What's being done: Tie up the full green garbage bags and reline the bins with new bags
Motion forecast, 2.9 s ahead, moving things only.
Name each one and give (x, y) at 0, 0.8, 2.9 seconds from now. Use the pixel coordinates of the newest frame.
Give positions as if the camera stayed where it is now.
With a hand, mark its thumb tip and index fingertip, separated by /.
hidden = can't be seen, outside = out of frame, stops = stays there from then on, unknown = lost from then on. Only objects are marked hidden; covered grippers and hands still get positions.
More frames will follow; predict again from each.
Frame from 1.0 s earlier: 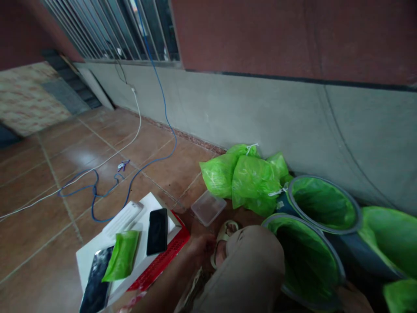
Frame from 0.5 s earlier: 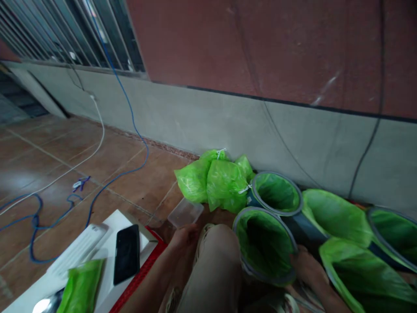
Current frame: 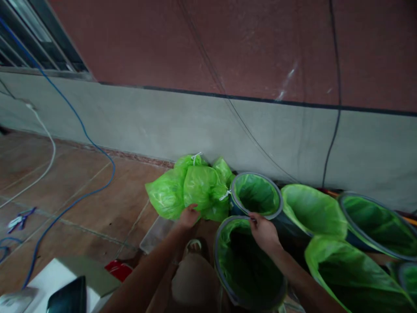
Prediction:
full green garbage bag with white drawstring: (204, 189) (201, 186) (210, 213)
left hand: (203, 210)/(204, 203) (215, 187)/(212, 189) (214, 196)/(211, 196)
right hand: (251, 219)/(248, 215) (242, 214)/(236, 214) (241, 199)/(241, 199)

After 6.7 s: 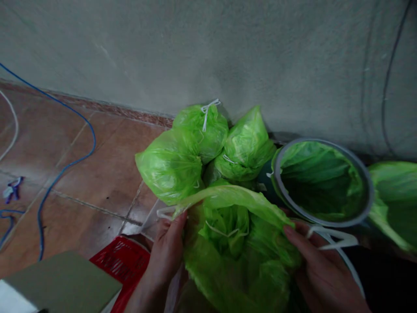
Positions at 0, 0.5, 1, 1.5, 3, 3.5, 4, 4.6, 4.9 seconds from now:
full green garbage bag with white drawstring: (236, 252) (235, 257) outside outside outside outside (222, 299) (222, 297) outside
left hand: (186, 209)/(191, 206) (203, 221)/(210, 203) (226, 244)/(235, 236) (252, 301)/(233, 225) outside/(295, 303) (293, 311)/(308, 278) (213, 219)/(221, 225) (218, 220)/(218, 232) outside/(269, 267)
right hand: (281, 235)/(278, 228) (277, 223)/(261, 210) (226, 261)/(215, 265) unknown

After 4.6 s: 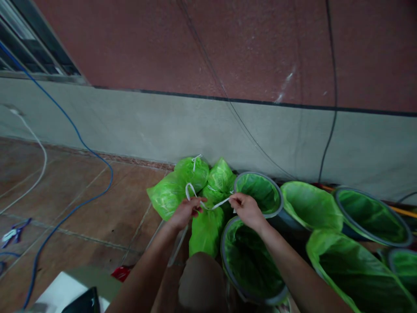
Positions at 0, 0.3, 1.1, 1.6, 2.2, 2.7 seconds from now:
left hand: (202, 198)/(203, 208) (219, 207)/(217, 207) (215, 201)/(212, 204) (214, 207)/(212, 207) (211, 203)/(215, 200) (210, 200)/(212, 200)
right hand: (230, 200)/(229, 205) (216, 199)/(218, 205) (219, 216)/(219, 214) (228, 214)/(229, 220) (211, 203)/(207, 202) (211, 200)/(213, 202)

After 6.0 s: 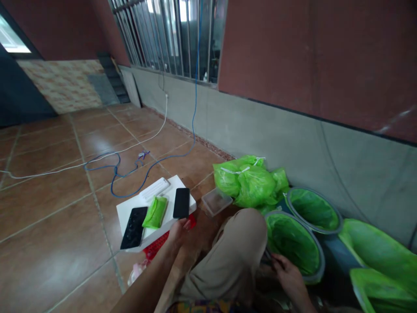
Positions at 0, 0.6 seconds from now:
right hand: (273, 259)/(270, 257) (281, 251)/(278, 249)

